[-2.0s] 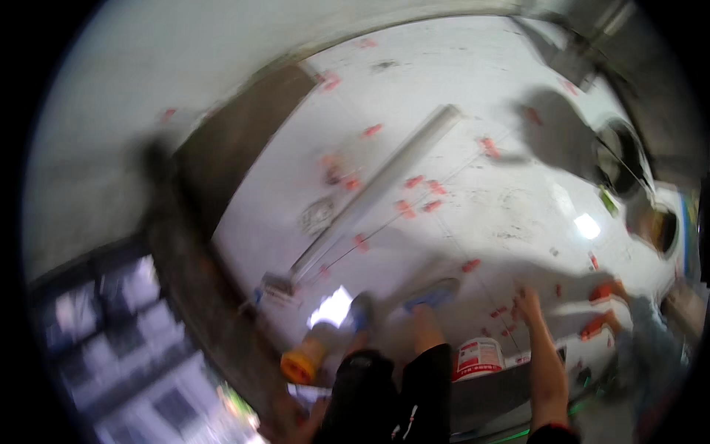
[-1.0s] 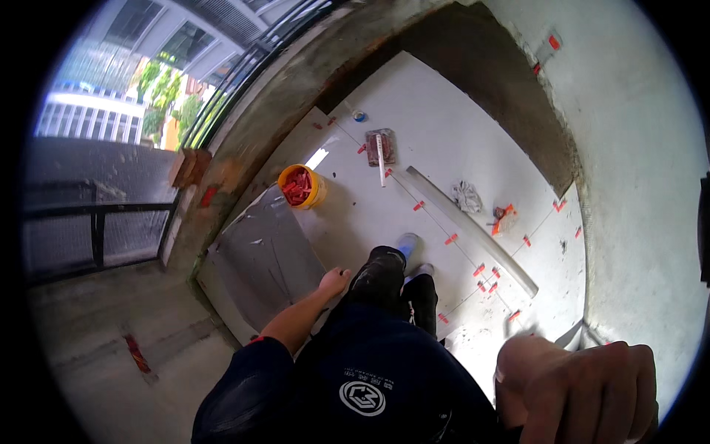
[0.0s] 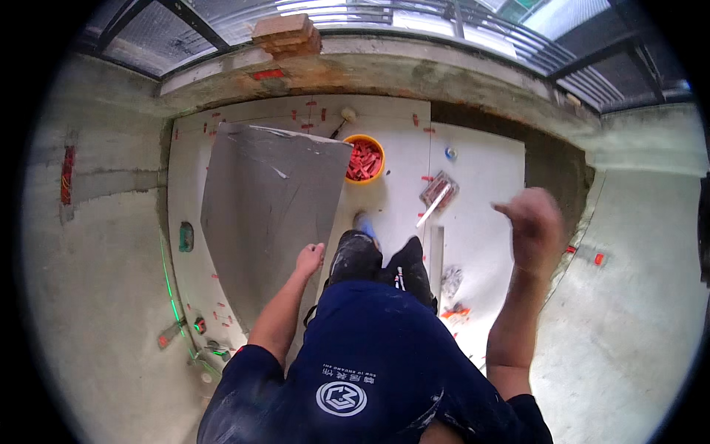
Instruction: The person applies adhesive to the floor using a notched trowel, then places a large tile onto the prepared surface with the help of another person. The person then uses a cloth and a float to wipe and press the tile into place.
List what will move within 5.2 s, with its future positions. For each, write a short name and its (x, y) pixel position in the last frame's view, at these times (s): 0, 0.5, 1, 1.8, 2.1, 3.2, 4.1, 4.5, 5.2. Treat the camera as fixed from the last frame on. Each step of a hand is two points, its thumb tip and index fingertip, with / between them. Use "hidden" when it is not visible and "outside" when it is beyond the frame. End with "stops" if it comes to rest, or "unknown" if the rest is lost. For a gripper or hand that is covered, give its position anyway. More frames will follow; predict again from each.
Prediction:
large white tile with adhesive-coated back: (266, 222) (266, 222) (266, 222) (266, 222) (266, 222) (266, 222) (256, 232) (246, 231) (236, 223)
left hand: (321, 244)/(320, 253) (320, 247)/(326, 254) (369, 206)/(375, 209) (404, 180)/(405, 186) (369, 160)/(376, 158) (371, 148)/(381, 135) (355, 163)/(367, 153) (325, 157)/(336, 152) (279, 162)/(288, 148)
right hand: (528, 217)/(521, 232) (479, 205)/(481, 210) (406, 30)/(410, 32) (327, 53)/(335, 52) (315, 38)/(324, 35) (211, 128)/(219, 120) (206, 132)/(212, 122) (191, 133)/(199, 125) (162, 156)/(167, 150)

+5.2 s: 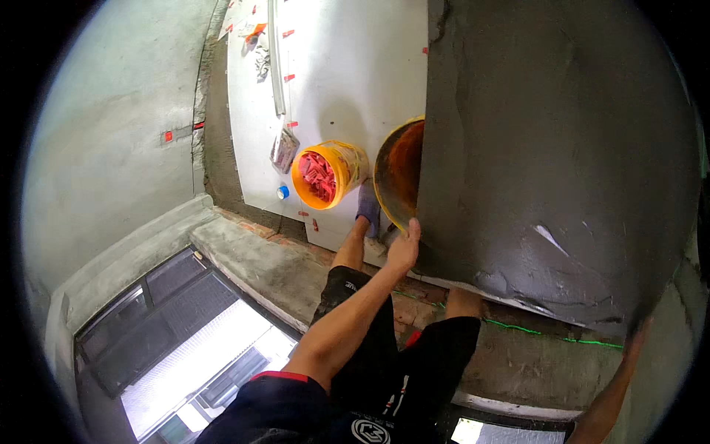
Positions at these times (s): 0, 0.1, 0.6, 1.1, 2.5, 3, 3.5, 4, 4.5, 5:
large white tile with adhesive-coated back: (549, 111) (548, 117) (551, 139) (565, 96) hidden (239, 268) (312, 334) (222, 198) (343, 140) (353, 110)
left hand: (413, 219)/(417, 231) (412, 214)/(413, 226) (406, 199)/(402, 217) (405, 197)/(399, 216) (361, 207)/(366, 200) (277, 283)/(285, 276) (312, 362)/(310, 351) (311, 366)/(296, 350) (333, 360)/(329, 343) (293, 393)/(281, 374)

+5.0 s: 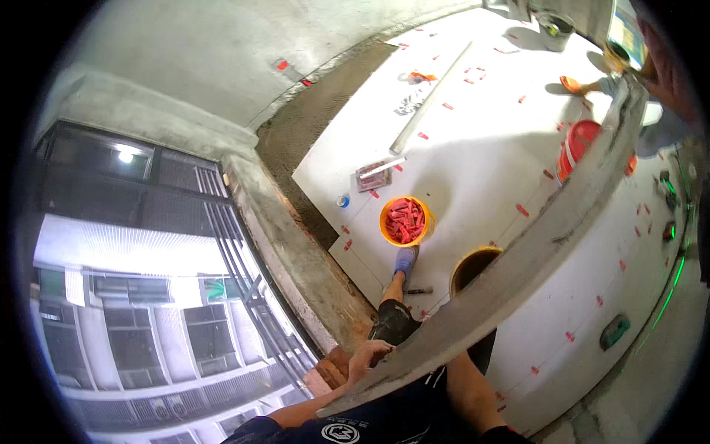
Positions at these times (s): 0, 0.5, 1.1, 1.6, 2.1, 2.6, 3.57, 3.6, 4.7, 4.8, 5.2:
large white tile with adhesive-coated back: (538, 250) (566, 225) (555, 213) (493, 148) (494, 157) (482, 171) (402, 76) (401, 78) (355, 65) (350, 68) (330, 78)
left hand: (401, 358)/(399, 342) (401, 357)/(401, 338) (382, 310)/(383, 301) (352, 247)/(356, 255) (363, 230)/(376, 236) (379, 238)/(389, 250) (337, 163)/(350, 173) (337, 164)/(350, 173) (309, 136)/(320, 146) (306, 138)/(314, 147) (291, 137)/(297, 141)
right hand: (460, 305)/(448, 308) (459, 304)/(449, 305) (460, 297)/(443, 300) (457, 293)/(442, 290) (475, 311)/(464, 309) (496, 342)/(489, 338) (469, 210)/(464, 215) (469, 209)/(464, 214) (365, 130)/(367, 142) (349, 130)/(351, 141) (314, 135)/(317, 149)

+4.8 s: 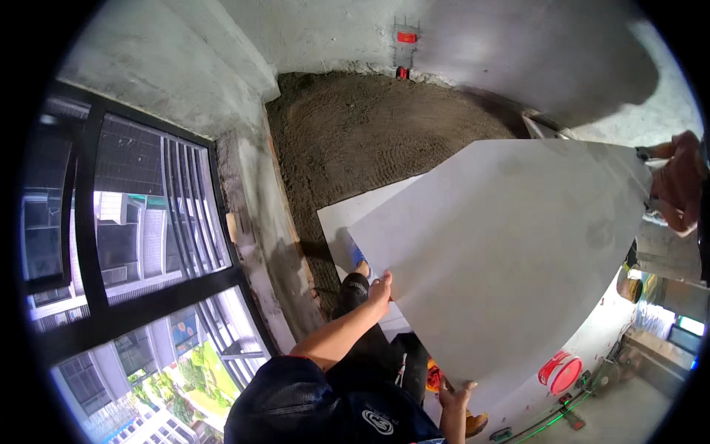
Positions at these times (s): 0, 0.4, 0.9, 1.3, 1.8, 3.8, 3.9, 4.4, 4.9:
large white tile with adhesive-coated back: (516, 244) (469, 191) (445, 180) (440, 167) (427, 168) (418, 169) (429, 168) (440, 167) (421, 164)
left hand: (387, 270)/(385, 277) (343, 214)/(348, 221) (322, 189)/(329, 195) (315, 172)/(321, 178) (318, 162)/(324, 169) (355, 202)/(357, 210) (353, 198)/(359, 203) (341, 200)/(342, 203) (337, 181)/(337, 186)
right hand: (479, 380)/(465, 369) (429, 332)/(411, 329) (398, 294)/(379, 293) (374, 273)/(357, 270) (372, 261)/(361, 262) (362, 233)/(358, 230) (358, 233)/(354, 228) (515, 217)/(526, 225) (501, 211)/(502, 222)

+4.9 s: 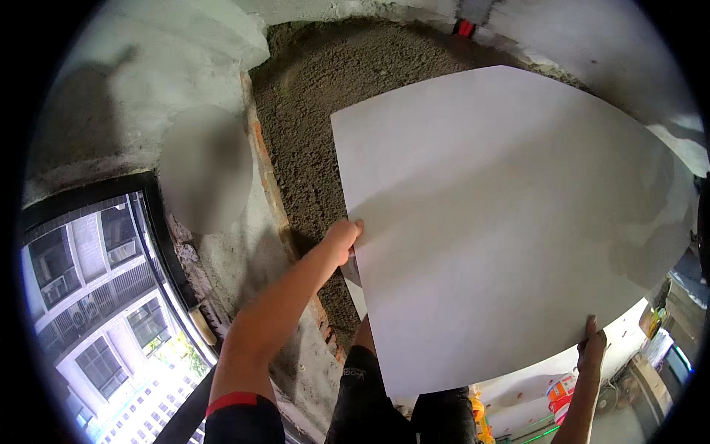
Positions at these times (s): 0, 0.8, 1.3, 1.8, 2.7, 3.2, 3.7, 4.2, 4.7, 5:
large white tile with adhesive-coated back: (510, 216) (426, 169) (421, 142) (423, 131) (384, 151) (412, 141) (443, 129) (448, 126) (438, 124) (425, 120)
left hand: (363, 220)/(363, 224) (289, 161)/(285, 170) (283, 143)/(283, 150) (281, 133)/(278, 138) (295, 143)/(289, 142) (298, 189)/(296, 188) (293, 193)/(294, 192) (294, 194)/(293, 196) (297, 192)/(301, 193) (298, 197)/(302, 196)
right hand: (594, 315)/(589, 327) (489, 267)/(490, 272) (457, 234)/(461, 239) (442, 209)/(447, 215) (457, 197)/(451, 199) (450, 199)/(445, 205) (439, 198)/(437, 205) (440, 199)/(438, 206) (466, 204)/(466, 212) (473, 196)/(475, 199)

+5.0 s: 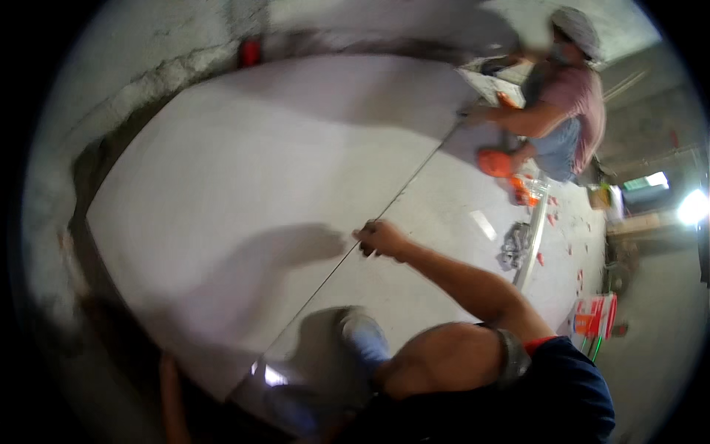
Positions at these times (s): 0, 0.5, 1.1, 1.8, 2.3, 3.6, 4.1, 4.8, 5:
large white tile with adhesive-coated back: (266, 183) (238, 228) (240, 219) (242, 189) (284, 179) (284, 173) (285, 174) (297, 191) (297, 191)
left hand: (169, 345)/(175, 342) (191, 345)/(182, 344) (199, 339)/(186, 338) (189, 354)/(181, 348) (186, 348)/(180, 341) (185, 350)/(181, 340) (185, 353)/(181, 344) (154, 282)/(144, 278) (140, 294)/(130, 285)
right hand: (363, 238)/(367, 241) (362, 217)/(372, 224) (328, 211)/(341, 216) (326, 235)/(336, 238) (325, 248)/(336, 254) (324, 228)/(332, 234) (323, 232)/(333, 239) (378, 288)/(386, 295) (391, 284)/(397, 284)

